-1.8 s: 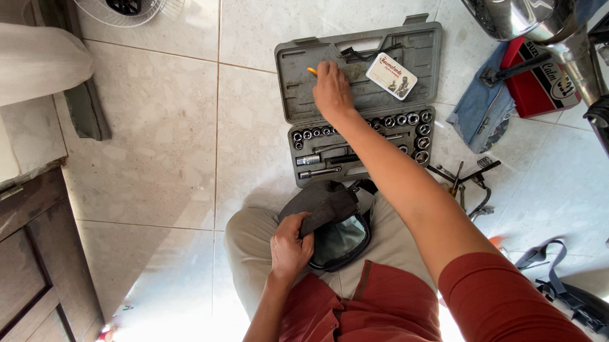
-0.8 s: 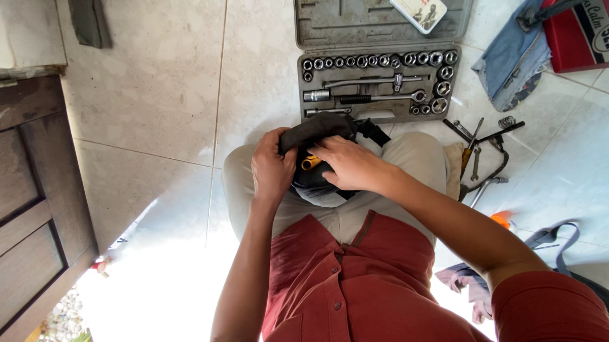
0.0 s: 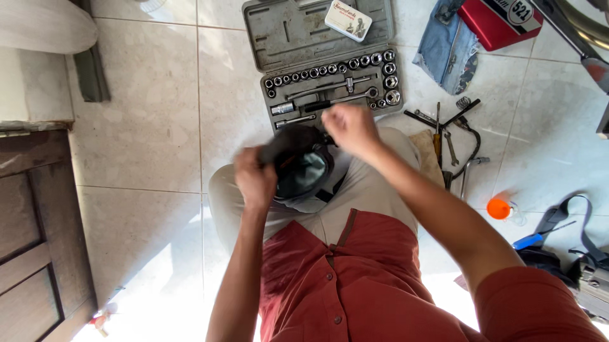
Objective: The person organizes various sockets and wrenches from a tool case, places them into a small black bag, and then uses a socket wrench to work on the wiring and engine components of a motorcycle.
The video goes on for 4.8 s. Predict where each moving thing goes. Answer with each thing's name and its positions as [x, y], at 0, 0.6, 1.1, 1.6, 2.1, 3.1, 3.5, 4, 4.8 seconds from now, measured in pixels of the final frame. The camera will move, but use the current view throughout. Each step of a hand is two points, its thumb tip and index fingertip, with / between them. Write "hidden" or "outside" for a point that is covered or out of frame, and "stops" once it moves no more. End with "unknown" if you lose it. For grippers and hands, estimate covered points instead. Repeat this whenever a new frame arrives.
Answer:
small black zip bag: [299, 163] [302, 169] [296, 166] [291, 166] [276, 165] [281, 174] stops
white printed tin box: [348, 21] [348, 33] [310, 34] [309, 28] [304, 177] hidden hidden hidden hidden
amber-handled screwdriver: [438, 136] [438, 136] [438, 136] [438, 136] [438, 136] [438, 136] [444, 164] [442, 241] [518, 257]
tan drawstring pouch: [427, 157] [427, 157] [427, 157] [427, 157] [427, 157] [427, 157] [427, 157] [427, 157] [424, 196]
left hand: [275, 162]/[272, 153] [270, 161]/[263, 153] [302, 178]/[284, 152] [284, 179]/[275, 164] [248, 157]/[248, 156] [383, 200]/[388, 180] [430, 231]/[440, 215] [426, 252]/[428, 244] [418, 211]/[409, 211]
right hand: [325, 117]/[329, 121] [354, 58]/[368, 35] [306, 66]/[313, 26] [310, 57]/[325, 32] [307, 195]/[299, 173] [406, 161]/[411, 163] [402, 166]/[408, 169] [393, 227]/[389, 242] [415, 233]/[415, 227]

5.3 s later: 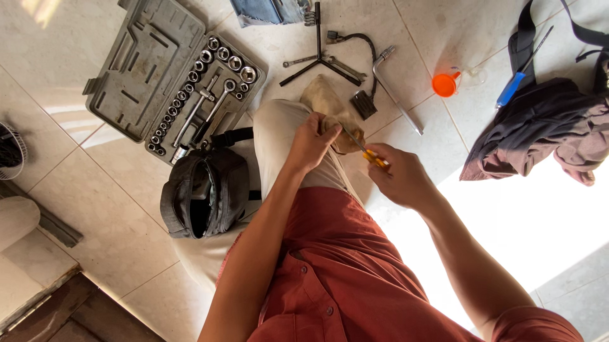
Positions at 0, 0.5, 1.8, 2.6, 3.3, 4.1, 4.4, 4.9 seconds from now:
small black zip bag: [205, 193] [205, 193] [205, 193] [205, 193] [205, 193] [205, 193] [218, 192] [213, 200]
tan drawstring pouch: [333, 112] [331, 113] [329, 120] [341, 128] stops
open-end steel wrench: [346, 68] [346, 68] [337, 70] [320, 54] [299, 68] [292, 60] [289, 69] [286, 47]
slim steel combination wrench: [300, 61] [300, 61] [300, 61] [300, 61] [300, 61] [293, 66] [288, 69] [283, 45]
left hand: [339, 125]/[331, 129] [348, 129]/[342, 128] [350, 151]/[345, 152] [352, 137]/[349, 128] [344, 130]/[342, 124] [243, 189]/[174, 173] [231, 201]/[208, 208] [217, 225]/[206, 229]
right hand: [366, 164]/[365, 145] [362, 154]/[366, 143] [349, 80]/[351, 75] [330, 67]/[330, 59] [307, 74]/[312, 65] [305, 66]/[308, 62] [303, 72]/[305, 66] [304, 35]/[306, 39]

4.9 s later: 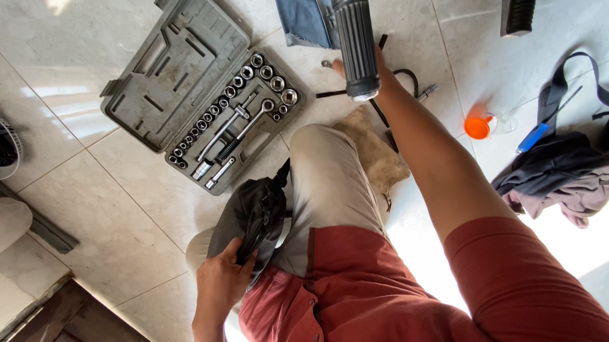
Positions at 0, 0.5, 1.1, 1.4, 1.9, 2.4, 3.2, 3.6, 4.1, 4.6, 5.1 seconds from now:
small black zip bag: [249, 224] [251, 214] [253, 219] [243, 222] [242, 220] [275, 242] stops
tan drawstring pouch: [376, 152] [376, 152] [376, 152] [376, 152] [376, 152] [378, 142] [348, 132] [356, 133] [402, 173] [395, 195] [395, 192]
open-end steel wrench: [329, 65] [337, 53] [348, 35] stops
L-shaped chrome socket wrench: [425, 94] [425, 94] [441, 107] [423, 118] [470, 185] [536, 256] [561, 283] [558, 276] outside outside [445, 262]
left hand: [255, 254]/[243, 256] [264, 237]/[249, 246] [235, 256]/[218, 240] [202, 247]/[193, 240] [212, 232]/[198, 230] [419, 209]/[404, 199] [378, 185]/[374, 172] [400, 172]/[393, 163] [413, 189]/[408, 197] [408, 213]/[404, 213] [414, 221]/[412, 222]
right hand: [351, 56]/[352, 60] [348, 40]/[352, 32] [425, 109]/[441, 107] [418, 126]/[425, 123] [473, 130]/[471, 137] [548, 228]/[537, 229] [553, 283]/[543, 281] [547, 276]/[536, 272] outside [521, 312]/[506, 304] [410, 232]/[416, 218]

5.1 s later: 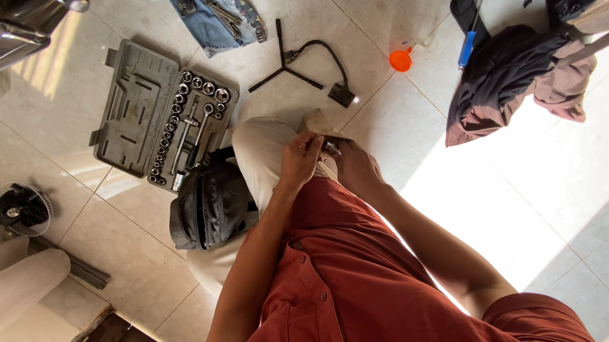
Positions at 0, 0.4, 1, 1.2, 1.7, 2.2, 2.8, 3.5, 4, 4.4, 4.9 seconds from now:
small black zip bag: [209, 206] [209, 206] [209, 206] [209, 206] [209, 206] [209, 206] [209, 206] [202, 191] [204, 190] [207, 188] [201, 192]
tan drawstring pouch: [321, 131] [333, 140] [356, 146] [355, 148] [354, 142] [343, 140] [337, 131] stops
L-shaped chrome socket wrench: [331, 148] [349, 147] [376, 146] [378, 160] [393, 154] [391, 114] hidden hidden hidden hidden hidden
blue-handled screwdriver: [470, 37] [470, 37] [470, 37] [465, 44] [473, 52] [419, 94] [268, 13] [250, 18] [232, 8] [240, 3] [240, 3]
left hand: [321, 137]/[324, 141] [325, 137]/[323, 140] [360, 158]/[350, 166] [362, 160]/[353, 167] [382, 151]/[378, 159] [381, 130]/[384, 129] [224, 174]/[214, 164] [187, 215]/[169, 209] [180, 224]/[159, 223] [180, 215]/[162, 214] [171, 206]/[153, 204]
right hand: [334, 155]/[337, 142] [355, 150]/[354, 148] [440, 90]/[431, 88] [460, 59]/[469, 49] [461, 64]/[467, 63] [419, 116]/[418, 113] [291, 22]/[291, 14] [277, 25]/[269, 17] [256, 28]/[256, 20] [256, 28]/[248, 14] [252, 24]/[255, 10]

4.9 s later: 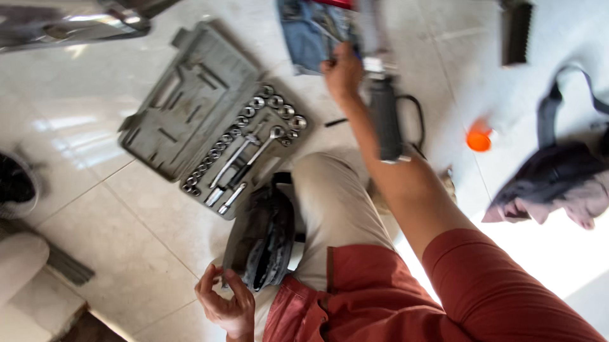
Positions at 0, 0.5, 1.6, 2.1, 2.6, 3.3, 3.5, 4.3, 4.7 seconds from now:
left hand: [226, 269]/[209, 266] [319, 208]/[336, 206] [350, 231]/[355, 222] [254, 146]/[251, 138] outside outside outside outside outside
right hand: [330, 61]/[338, 49] [339, 242]/[347, 241] [418, 144]/[418, 141] [443, 25]/[422, 37] outside outside outside outside outside

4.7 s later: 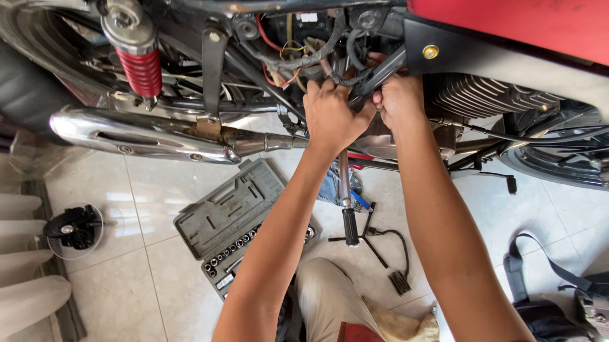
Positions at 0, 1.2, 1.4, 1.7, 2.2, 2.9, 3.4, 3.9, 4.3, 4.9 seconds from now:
left hand: [369, 106]/[349, 97] [337, 149]/[328, 140] [336, 150]/[327, 142] [336, 155]/[329, 147] [334, 158]/[327, 152] [324, 148]/[315, 143] [323, 147]/[313, 143] [324, 146]/[314, 140] [327, 148]/[318, 142] [332, 150]/[324, 145]
right hand: [374, 64]/[371, 60] [428, 96]/[423, 97] [434, 93]/[429, 93] [423, 82]/[417, 83] [409, 56]/[400, 60] [396, 47]/[387, 49] [404, 42]/[400, 50] [402, 40]/[392, 45] [402, 47]/[397, 52] [401, 46]/[390, 48]

